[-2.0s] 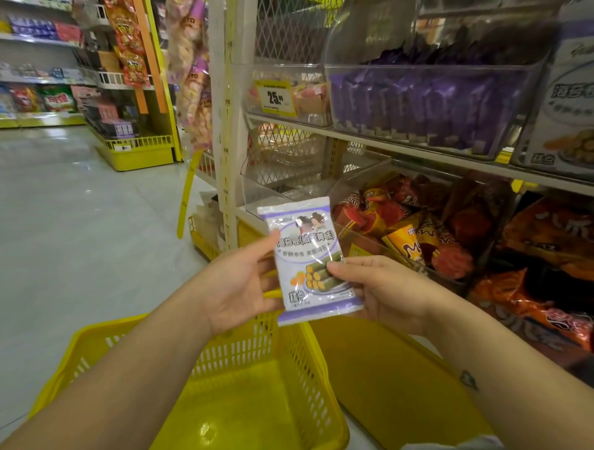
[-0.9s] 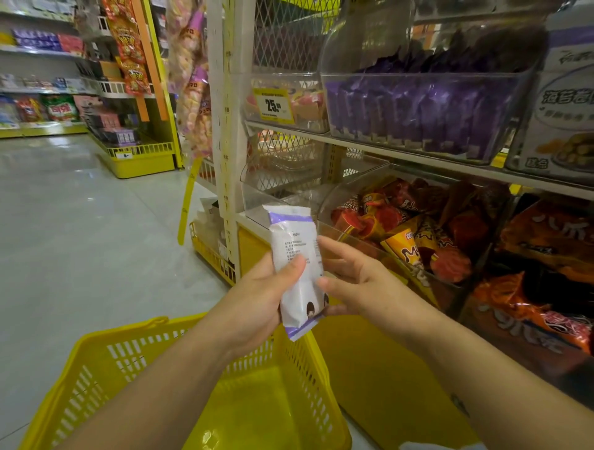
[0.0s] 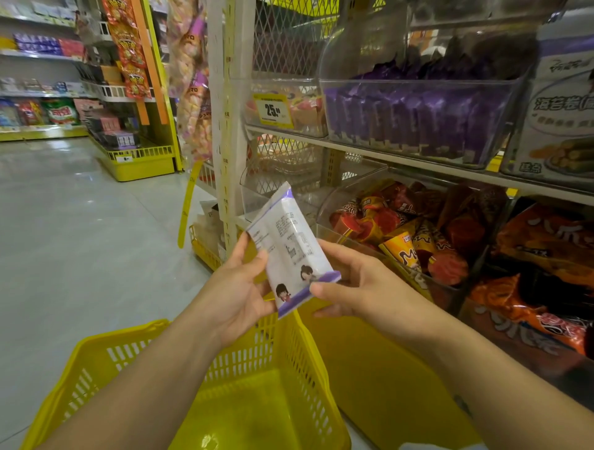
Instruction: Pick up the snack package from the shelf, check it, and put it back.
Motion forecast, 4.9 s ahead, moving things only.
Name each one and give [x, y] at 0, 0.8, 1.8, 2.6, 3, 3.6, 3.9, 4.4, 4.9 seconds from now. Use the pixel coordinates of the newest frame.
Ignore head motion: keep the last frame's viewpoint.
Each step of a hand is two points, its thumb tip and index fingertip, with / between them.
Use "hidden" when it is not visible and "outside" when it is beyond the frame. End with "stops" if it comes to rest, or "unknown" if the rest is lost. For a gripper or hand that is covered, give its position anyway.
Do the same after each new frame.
white and purple seaweed roll packet: [291, 251] [296, 242] [298, 283] [314, 265] [329, 257] [582, 197] hidden hidden hidden
left hand: [274, 251]/[265, 221] [280, 239]/[265, 215] [273, 254]/[275, 225] [315, 299]/[289, 217] [343, 284]/[317, 208] [577, 204]/outside unknown
right hand: [309, 289]/[298, 240] [305, 300]/[326, 220] [290, 295]/[281, 251] [315, 271]/[308, 239] [335, 253]/[321, 228] outside unknown

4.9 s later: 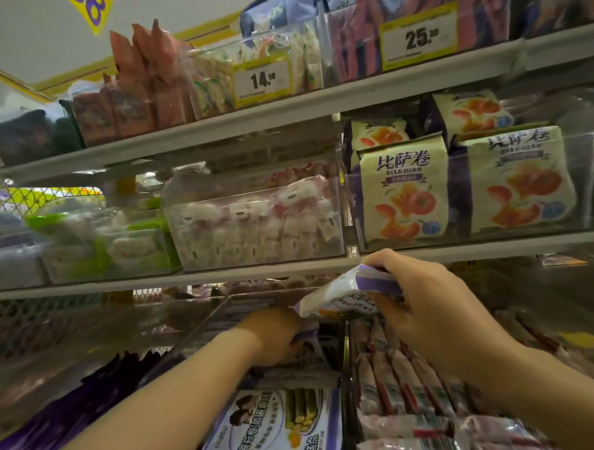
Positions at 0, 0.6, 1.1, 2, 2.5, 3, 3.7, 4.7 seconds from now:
white and purple seaweed roll packet: [348, 294] [308, 325] [310, 322] [294, 344] [282, 354] hidden hidden hidden
white and purple seaweed roll packet: hidden hidden hidden [172, 341] outside hidden hidden outside
left hand: [307, 336]/[313, 327] [261, 322]/[280, 309] [279, 368]/[293, 360] [187, 326]/[200, 304] [73, 378]/[86, 346] outside outside outside
right hand: [365, 297]/[352, 275] [309, 305]/[305, 294] [308, 306]/[301, 286] [297, 360]/[280, 326] [274, 382]/[271, 346] outside outside outside

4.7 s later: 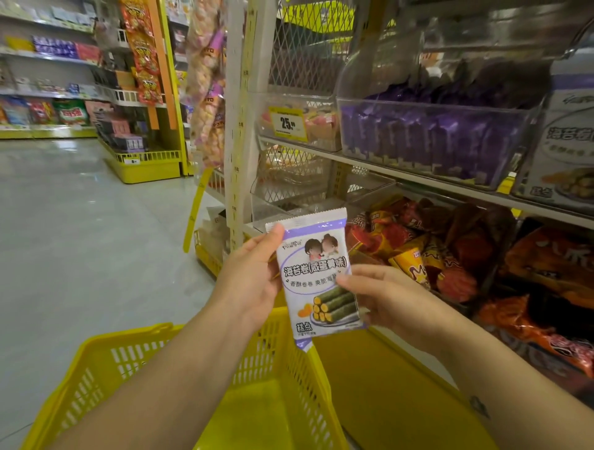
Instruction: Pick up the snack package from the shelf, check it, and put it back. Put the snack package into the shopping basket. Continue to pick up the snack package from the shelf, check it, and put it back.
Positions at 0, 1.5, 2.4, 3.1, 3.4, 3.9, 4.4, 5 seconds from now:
white and purple seaweed roll packet: [316, 276] [351, 260] [239, 367] [237, 407] [237, 413] [248, 419] hidden hidden
left hand: [285, 227]/[291, 232] [304, 268]/[314, 260] [233, 345]/[235, 350] [251, 422]/[256, 425] [251, 426]/[258, 422] [283, 318]/[294, 313] [488, 135]/[584, 122] outside
right hand: [331, 278]/[320, 285] [354, 254]/[339, 264] [296, 371]/[297, 348] [296, 372]/[287, 352] [298, 373]/[288, 354] [314, 354]/[304, 336] outside/[579, 161] outside

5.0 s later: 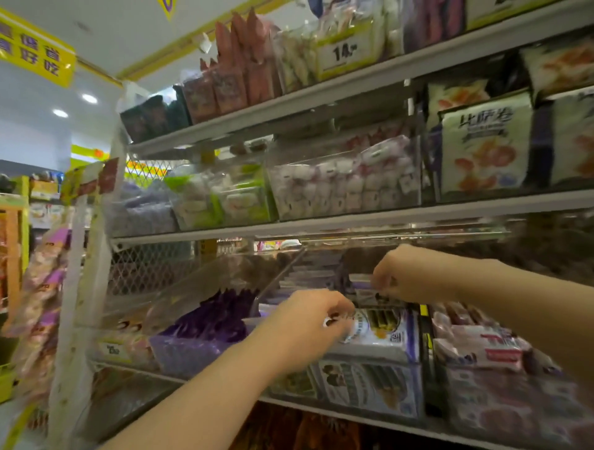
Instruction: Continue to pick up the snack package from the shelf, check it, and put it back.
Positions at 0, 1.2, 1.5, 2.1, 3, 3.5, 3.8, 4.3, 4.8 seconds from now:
white and purple seaweed roll packet: [367, 329] [358, 261] [356, 267] [365, 275] [367, 276] [364, 275] [364, 274] [375, 282] [374, 284]
left hand: [352, 318]/[357, 303] [331, 276]/[335, 259] [347, 294]/[351, 289] [344, 299]/[364, 285] [340, 291]/[360, 270] [330, 297]/[357, 275] [363, 275]/[339, 233] [354, 281]/[357, 270] [351, 281]/[357, 265]
right hand: [379, 288]/[373, 293] [359, 265]/[362, 251] [358, 271]/[361, 249] [383, 291]/[365, 268] [368, 278]/[382, 288] [374, 279]/[377, 279] [376, 282]/[377, 279] [397, 272]/[397, 271] [363, 262]/[347, 266]

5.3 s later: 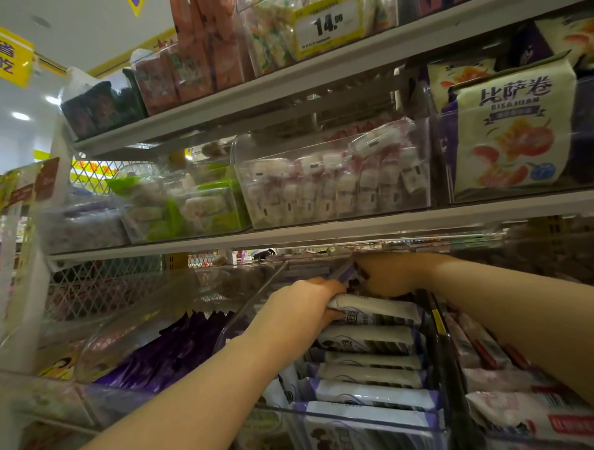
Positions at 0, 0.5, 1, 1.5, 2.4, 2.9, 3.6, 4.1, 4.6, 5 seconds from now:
white and purple seaweed roll packet: [373, 310] [373, 312] [370, 310] [354, 295] [386, 334] hidden hidden hidden hidden hidden
white and purple seaweed roll packet: hidden hidden hidden hidden [243, 341] outside outside outside outside outside
left hand: [344, 308]/[348, 287] [342, 312]/[348, 290] [341, 302]/[333, 278] [345, 327]/[361, 310] [195, 367]/[203, 329] outside outside outside outside outside
right hand: [358, 280]/[358, 280] [332, 286]/[339, 298] [335, 313]/[321, 296] [346, 301]/[318, 283] [336, 288]/[358, 282] outside outside outside outside outside

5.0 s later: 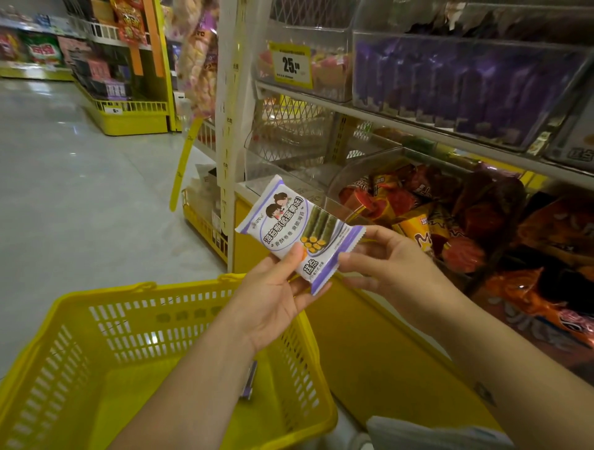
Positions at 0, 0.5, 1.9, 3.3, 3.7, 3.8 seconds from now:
white and purple seaweed roll packet: [299, 232] [296, 242] [306, 250] [308, 256] [313, 249] [314, 244]
left hand: [305, 246]/[316, 239] [295, 228]/[309, 230] [282, 239]/[292, 214] [295, 255]/[290, 218] [293, 247]/[288, 211] [311, 258]/[292, 207]
right hand: [338, 258]/[339, 238] [328, 269]/[315, 241] [338, 270]/[310, 227] [309, 289]/[301, 233] [317, 278]/[304, 225] [321, 272]/[309, 221]

